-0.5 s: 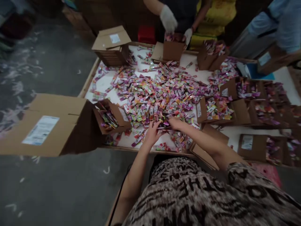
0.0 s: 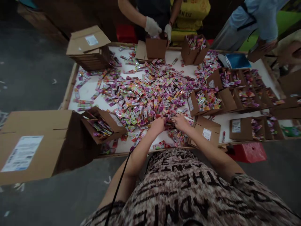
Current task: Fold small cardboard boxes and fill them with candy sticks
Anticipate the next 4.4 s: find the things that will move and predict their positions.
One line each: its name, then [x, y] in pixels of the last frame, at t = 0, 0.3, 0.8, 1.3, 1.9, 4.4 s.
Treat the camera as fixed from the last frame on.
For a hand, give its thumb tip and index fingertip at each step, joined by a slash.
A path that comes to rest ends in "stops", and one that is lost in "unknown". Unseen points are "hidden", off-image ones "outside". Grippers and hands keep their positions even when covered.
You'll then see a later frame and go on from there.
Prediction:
small cardboard box with white label: [168, 124] [166, 122] [161, 120] [169, 122] [167, 126] [106, 120]
right hand: [176, 122]/[173, 120] [176, 113]/[175, 113] [166, 119]/[168, 107] [176, 100]/[176, 96] [173, 135]/[166, 124] [119, 135]/[117, 135]

